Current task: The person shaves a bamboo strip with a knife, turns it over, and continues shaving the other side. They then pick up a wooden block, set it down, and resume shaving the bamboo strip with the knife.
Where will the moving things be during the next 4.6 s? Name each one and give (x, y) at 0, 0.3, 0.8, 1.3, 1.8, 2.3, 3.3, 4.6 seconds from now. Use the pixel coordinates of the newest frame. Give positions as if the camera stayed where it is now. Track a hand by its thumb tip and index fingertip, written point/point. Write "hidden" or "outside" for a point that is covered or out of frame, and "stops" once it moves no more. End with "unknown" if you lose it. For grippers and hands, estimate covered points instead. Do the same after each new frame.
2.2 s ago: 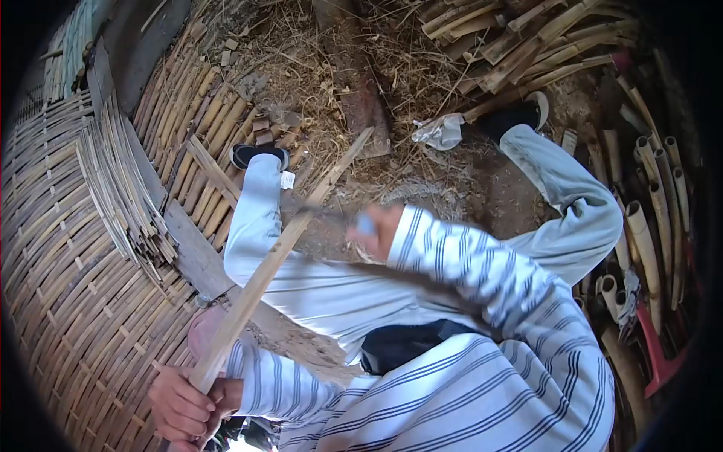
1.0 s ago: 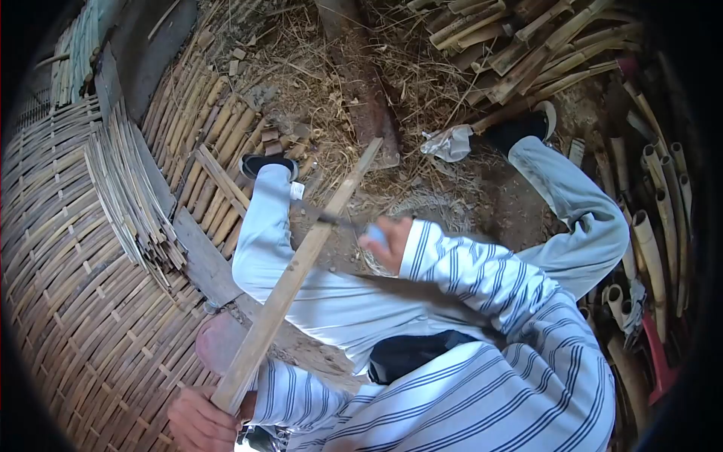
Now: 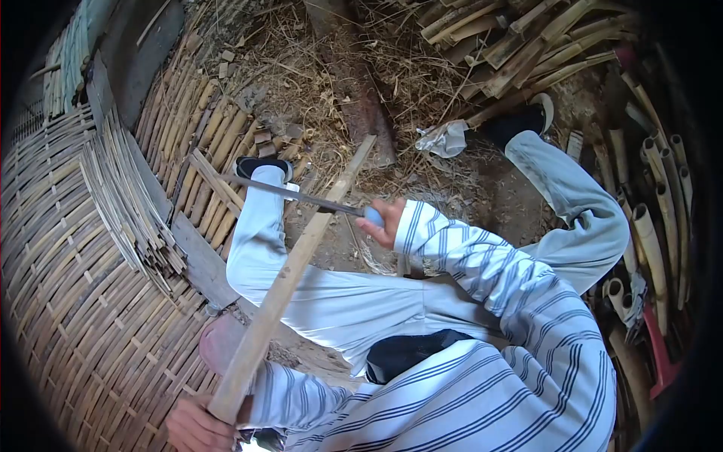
long flat bamboo strip: (267, 316) (267, 322) (260, 335) (272, 344) (285, 346) (269, 351) (264, 321) (262, 332)
long knife with blue handle: (314, 201) (271, 228) (292, 236) (292, 249) (335, 206) (284, 275) (323, 188) (330, 184)
left hand: outside outside outside outside outside outside (153, 441)/(167, 451) outside/(214, 446)
right hand: (358, 220)/(379, 216) (350, 266)/(372, 254) (343, 263)/(367, 251) (351, 275)/(376, 261) (371, 244)/(391, 239) (345, 319)/(365, 300) (370, 214)/(389, 214) (367, 213)/(383, 209)

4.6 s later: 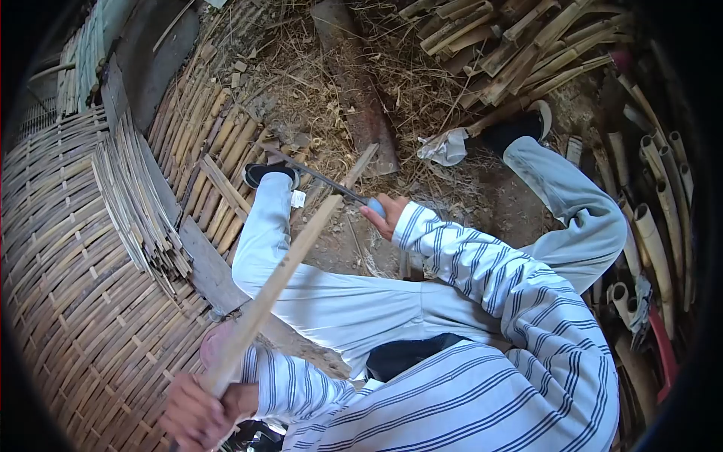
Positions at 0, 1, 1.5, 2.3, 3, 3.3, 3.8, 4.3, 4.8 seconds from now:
long flat bamboo strip: (258, 313) (266, 314) (256, 299) (244, 290) (242, 289) (243, 288) (240, 287) (239, 277) (227, 284)
long knife with blue handle: (332, 184) (363, 177) (381, 160) (322, 190) (346, 162) (346, 159) (368, 151) (372, 150) (377, 159)
left hand: (180, 434)/(197, 424) (195, 421)/(210, 421) (171, 400)/(189, 402) (148, 377)/(170, 385) (149, 374)/(171, 385) (149, 370)/(169, 381) (148, 369)/(168, 380) (140, 356)/(159, 368) (135, 351)/(153, 361)
right hand: (366, 211)/(382, 210) (381, 200)/(396, 201) (399, 175)/(408, 188) (354, 209)/(368, 209) (365, 190)/(377, 193) (362, 187)/(375, 188) (375, 171)/(388, 174) (381, 169)/(396, 171) (403, 184)/(415, 182)

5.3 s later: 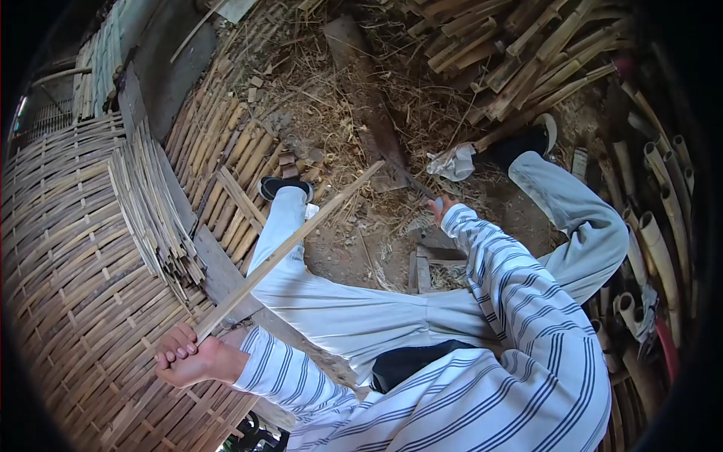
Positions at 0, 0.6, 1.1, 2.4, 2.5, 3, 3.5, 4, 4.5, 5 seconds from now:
long flat bamboo strip: (237, 294) (262, 355) (257, 359) (251, 322) (251, 321) (231, 339) (232, 364) (249, 381) (273, 333) (260, 292)
long knife with blue handle: (407, 176) (404, 149) (380, 184) (365, 193) (374, 188) (388, 196) (401, 200) (373, 160) (378, 162) (445, 110)
left hand: (158, 354)/(172, 363) (196, 420)/(205, 412) (176, 410)/(192, 401) (173, 401)/(185, 393) (172, 401)/(184, 393) (157, 389)/(173, 383) (163, 392)/(181, 389) (182, 410)/(198, 405) (190, 380)/(208, 382) (156, 378)/(175, 373)
right hand: (430, 203)/(443, 198) (418, 206)/(434, 199) (401, 216)/(412, 211) (384, 213)/(395, 219) (391, 207)/(402, 216) (413, 243)/(427, 241) (437, 251)/(449, 241) (419, 229)/(425, 223) (418, 217)/(425, 204) (451, 173)/(457, 173)

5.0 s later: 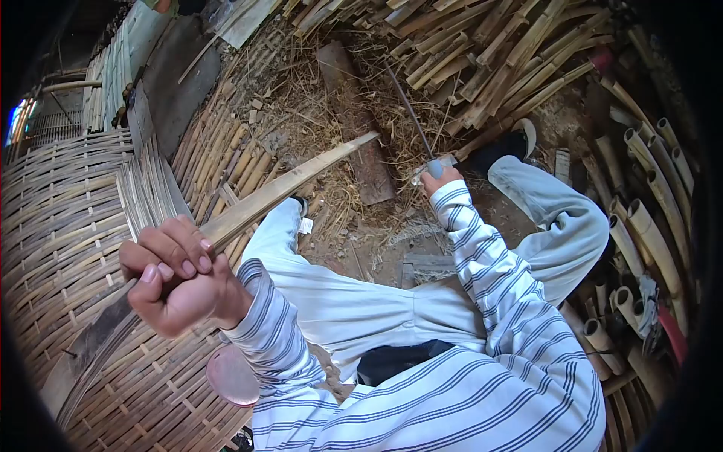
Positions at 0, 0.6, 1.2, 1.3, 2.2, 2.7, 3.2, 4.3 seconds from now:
long flat bamboo strip: (228, 224) (273, 224) (316, 184) (314, 180) (300, 186) (291, 199) (286, 207) (266, 211)
long knife with blue handle: (415, 119) (403, 125) (380, 147) (387, 153) (384, 160) (373, 164) (366, 180) (400, 165)
left hand: (142, 273)/(156, 280) (200, 259)/(209, 263) (238, 230)/(242, 236) (231, 224)/(238, 231) (207, 223)/(218, 232) (200, 237)/(209, 244) (200, 228)/(214, 238) (191, 224)/(204, 234)
right hand: (423, 175)/(431, 176) (419, 180)/(429, 177) (408, 186)/(422, 181) (408, 182)/(419, 178) (403, 191)/(409, 188) (399, 198)/(404, 192) (393, 223)/(399, 216) (413, 191)/(425, 203)

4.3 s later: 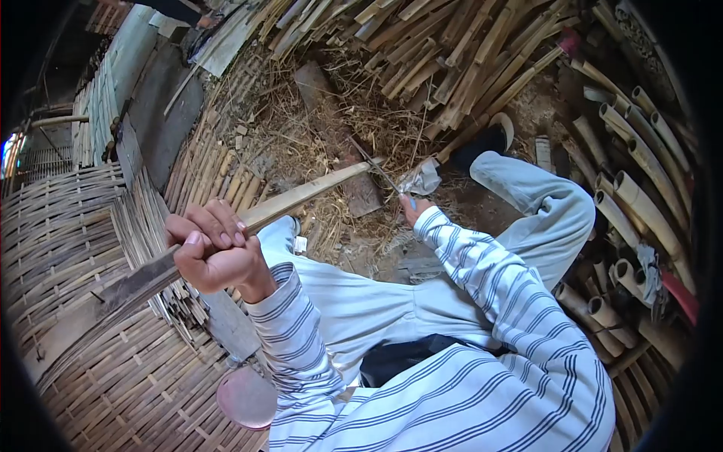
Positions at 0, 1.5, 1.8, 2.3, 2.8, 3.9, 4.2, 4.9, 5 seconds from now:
long flat bamboo strip: (255, 217) (259, 196) (247, 191) (247, 203) (276, 196) (253, 199) (260, 202) (258, 210) (260, 204)
long knife with blue handle: (382, 173) (372, 167) (376, 169) (339, 177) (374, 171) (354, 177) (359, 178) (373, 161) (358, 163)
left hand: (189, 232)/(201, 242) (178, 207)/(195, 225) (171, 193)/(194, 199) (173, 218)/(184, 227) (187, 212)/(207, 223) (173, 221)/(184, 236) (184, 228)/(193, 241) (184, 238)/(192, 248) (185, 233)/(193, 242)
right hand: (397, 196)/(410, 207) (397, 207)/(408, 196) (393, 211)/(406, 202) (373, 220)/(383, 211) (381, 199)/(387, 202) (374, 195)/(387, 201) (377, 191)/(389, 197) (383, 184)/(392, 189) (379, 184)/(389, 190)

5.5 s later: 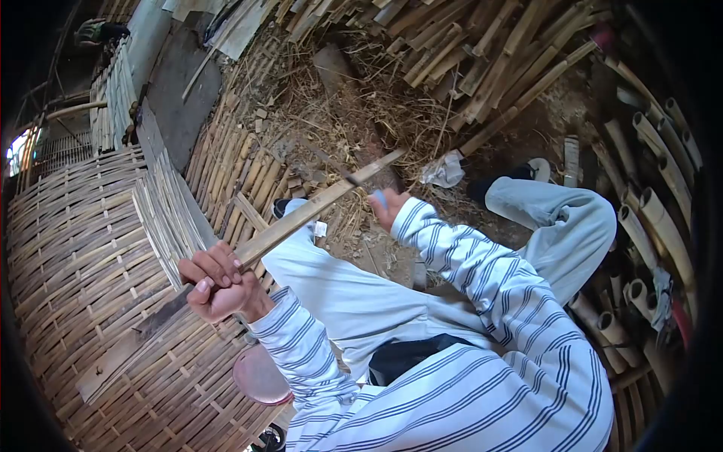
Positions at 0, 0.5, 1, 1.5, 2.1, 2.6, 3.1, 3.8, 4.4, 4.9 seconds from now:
long flat bamboo strip: (255, 247) (256, 256) (274, 248) (273, 240) (263, 230) (205, 259) (167, 259) (142, 281) (111, 376) (232, 298)
long knife with blue handle: (348, 176) (319, 193) (358, 188) (374, 178) (392, 158) (414, 120) (471, 123) (455, 118) (462, 118) (450, 143)
left hand: (201, 283)/(207, 284) (204, 291)/(209, 293) (216, 294)/(221, 291) (209, 292)/(214, 291) (201, 277)/(205, 273) (188, 255)/(182, 252) (211, 254)/(165, 252) (163, 280)/(116, 267) (102, 387)/(94, 388) (222, 286)/(205, 280)
right hand: (370, 200)/(387, 200) (359, 220)/(375, 216) (376, 210)/(392, 213) (387, 199)/(397, 195) (406, 185)/(417, 188) (447, 181)/(445, 195) (479, 166)/(477, 186) (460, 156)/(463, 176) (468, 151)/(473, 166) (462, 176)/(471, 190)

